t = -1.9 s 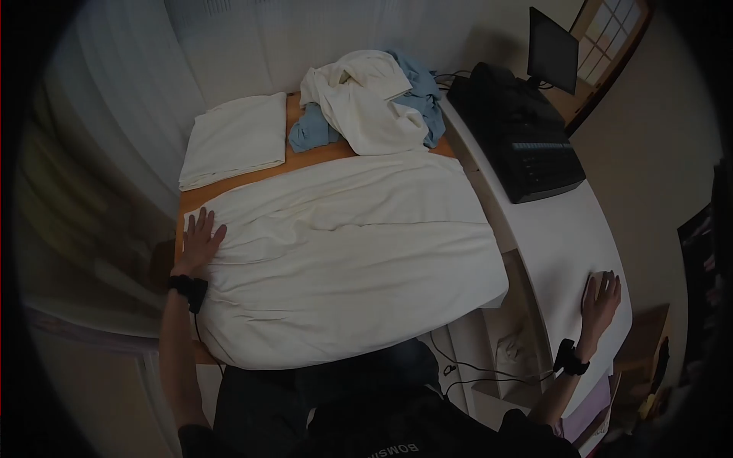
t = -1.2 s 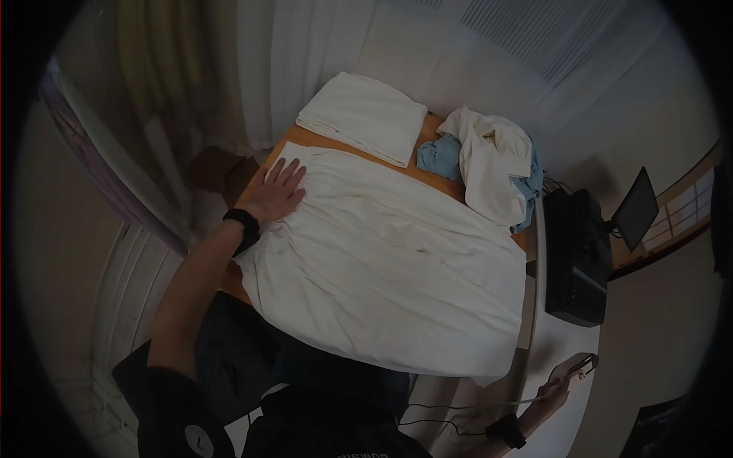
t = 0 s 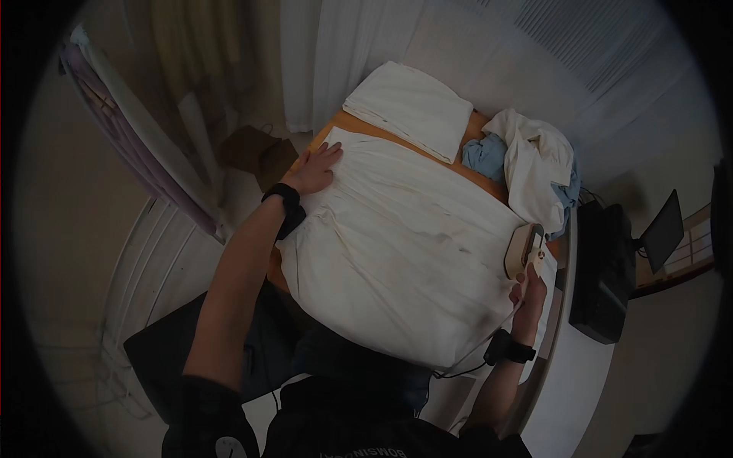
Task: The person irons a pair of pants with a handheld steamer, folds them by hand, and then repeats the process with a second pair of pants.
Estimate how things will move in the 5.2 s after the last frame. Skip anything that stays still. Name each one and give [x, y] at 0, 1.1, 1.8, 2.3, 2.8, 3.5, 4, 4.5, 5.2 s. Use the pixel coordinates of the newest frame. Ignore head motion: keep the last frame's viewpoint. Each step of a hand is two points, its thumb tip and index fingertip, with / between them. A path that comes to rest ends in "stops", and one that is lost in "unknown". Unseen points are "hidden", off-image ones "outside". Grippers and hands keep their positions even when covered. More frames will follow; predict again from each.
cream handheld steamer iron: [528, 254] [552, 296] [338, 290] [538, 338] [433, 330] [556, 339] [470, 342] [547, 330] [524, 263]
left hand: [326, 176]/[342, 151] [320, 167]/[337, 145] [306, 217]/[327, 194] [300, 180]/[315, 165] [363, 197]/[372, 169] [295, 181]/[299, 153] [362, 181]/[368, 164] [383, 221]/[402, 189] [401, 333]/[427, 298]
right hand: [533, 263]/[529, 268] [551, 312]/[543, 314] [328, 341]/[342, 313] [534, 363]/[526, 356] [432, 377]/[429, 354] [550, 363]/[544, 356] [471, 385]/[466, 363] [542, 361]/[539, 351] [534, 288]/[521, 295]

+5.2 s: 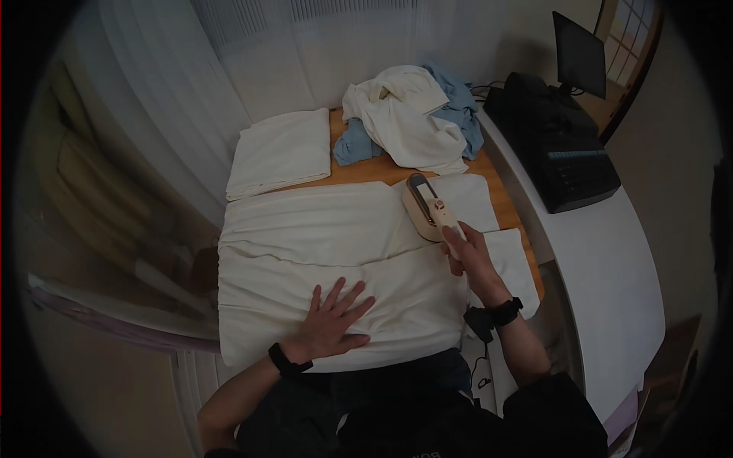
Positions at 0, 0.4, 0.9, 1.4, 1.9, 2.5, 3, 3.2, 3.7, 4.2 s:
cream handheld steamer iron: [429, 211] [474, 217] [536, 236] [630, 283] stops
white pants: [361, 269] [361, 269] [361, 269] [361, 269] [361, 269] [367, 265] [370, 261] [359, 260] [360, 294] [380, 298]
left hand: [369, 342]/[371, 301] [372, 342]/[374, 302] [371, 341]/[372, 302] [370, 339]/[372, 300] [322, 285]/[324, 269] [230, 224]/[228, 209] [246, 212]/[241, 205] [206, 214]/[201, 209] [189, 315]/[179, 307] [231, 354]/[237, 348]
right hand: [447, 228]/[446, 241] [485, 248]/[479, 243] [550, 264]/[543, 261] [643, 297]/[634, 300] [512, 263]/[505, 229] [486, 173]/[482, 166] [543, 125]/[542, 119] [555, 122]/[556, 117] [566, 294]/[568, 285] [540, 310]/[512, 307]

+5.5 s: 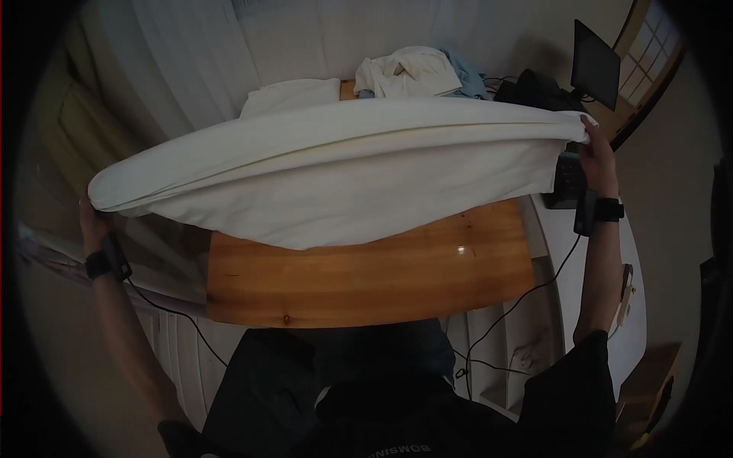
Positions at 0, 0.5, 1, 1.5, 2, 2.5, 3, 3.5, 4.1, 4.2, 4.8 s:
white pants: [349, 166] [352, 205] [336, 227] [370, 224] [363, 234] [364, 240] [365, 236] [337, 241] [323, 241] [304, 238] [315, 265]
left hand: [89, 188]/[98, 180] [150, 249]/[167, 248] [183, 265]/[199, 263] [181, 267]/[196, 264] [154, 261]/[170, 259] [181, 291]/[180, 282] [178, 285]/[189, 284] [177, 282]/[193, 277] [162, 279]/[177, 280] [130, 258]/[144, 263] [110, 255]/[123, 255]
right hand: [585, 117]/[579, 115] [553, 204]/[552, 204] [545, 209]/[548, 215] [564, 205]/[566, 215] [536, 246]/[534, 253] [519, 265]/[525, 272] [552, 230]/[548, 239] [582, 236]/[575, 234] [588, 208]/[580, 211] [592, 176]/[583, 173] [588, 205]/[585, 193]

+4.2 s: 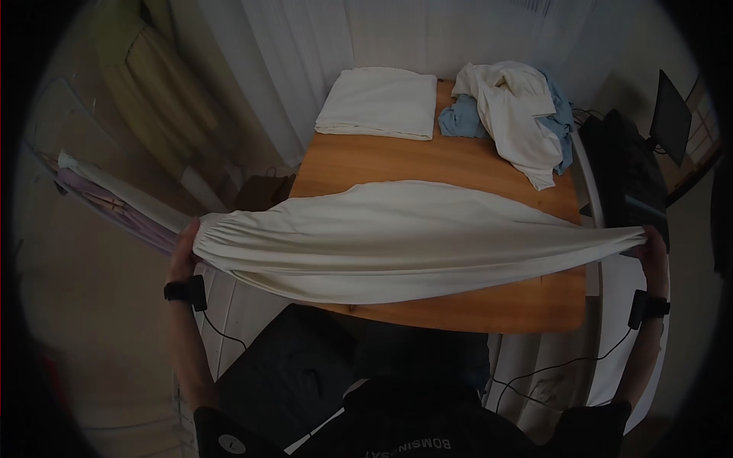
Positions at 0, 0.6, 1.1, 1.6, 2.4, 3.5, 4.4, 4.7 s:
white pants: [407, 240] [411, 270] [400, 153] [414, 229] [447, 238] [454, 239] [453, 239] [473, 243]
left hand: [196, 216]/[209, 223] [174, 210]/[188, 212] [156, 167]/[171, 161] [213, 224]/[224, 223] [184, 213]/[194, 213] [393, 265]/[406, 232] [417, 265]/[413, 228] [470, 278]/[469, 241]
right hand: [652, 233]/[645, 227] [641, 259]/[642, 246] [668, 209]/[670, 197] [603, 268]/[602, 272] [577, 283]/[583, 286] [578, 297]/[581, 299] [578, 292]/[580, 294] [614, 283]/[612, 287]

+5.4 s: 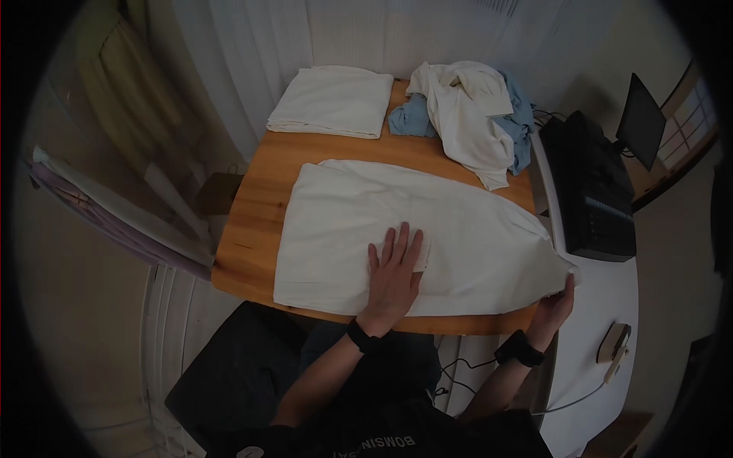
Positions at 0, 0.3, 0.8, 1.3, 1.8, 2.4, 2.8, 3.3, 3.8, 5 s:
white pants: [412, 240] [416, 238] [364, 236] [365, 235] [373, 238] [374, 240] [377, 272] [378, 314] [343, 224] [330, 109]
left hand: [417, 271]/[419, 234] [420, 280]/[422, 241] [260, 230]/[293, 228] [285, 254]/[282, 232] [349, 209]/[335, 181] [299, 280]/[277, 262] [296, 317]/[282, 303] [286, 344]/[266, 310] [186, 132]/[204, 135] [265, 125]/[267, 123]
right hand: [572, 277]/[564, 267] [580, 273]/[570, 263] [305, 274]/[296, 252] [297, 286]/[292, 262] [404, 303]/[416, 266] [439, 291]/[452, 296] [453, 333]/[451, 340] [475, 379]/[475, 376] [520, 132]/[515, 147] [375, 139]/[378, 150]

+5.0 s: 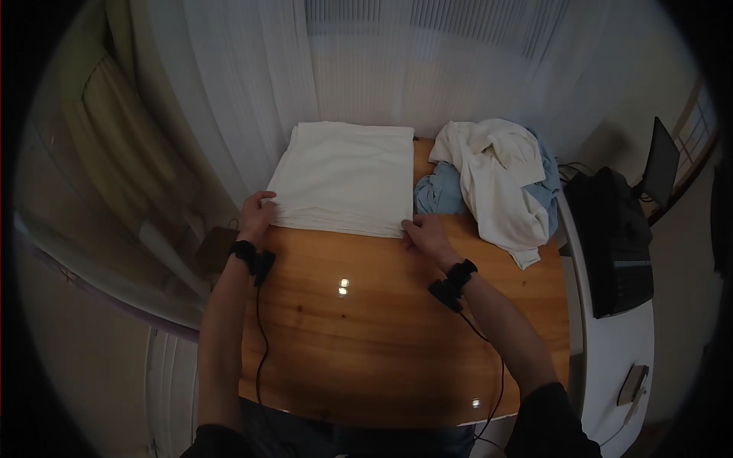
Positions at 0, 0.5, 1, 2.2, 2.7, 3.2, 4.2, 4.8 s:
white pants: [498, 183] [495, 180] [438, 281] [540, 414] [602, 383] [440, 305] [441, 361] [432, 363]
left hand: [270, 201]/[272, 198] [381, 392]/[385, 376] [406, 383]/[394, 356] [478, 411]/[493, 391] [477, 383]/[475, 373] [332, 327]/[328, 322] [253, 249]/[247, 238] [306, 367]/[298, 327]
right hand: [401, 222]/[405, 234] [526, 239]/[533, 231] [403, 422]/[410, 418] outside [645, 395]/[662, 346] [567, 314]/[576, 300] [602, 312]/[606, 298] [574, 360]/[573, 351]

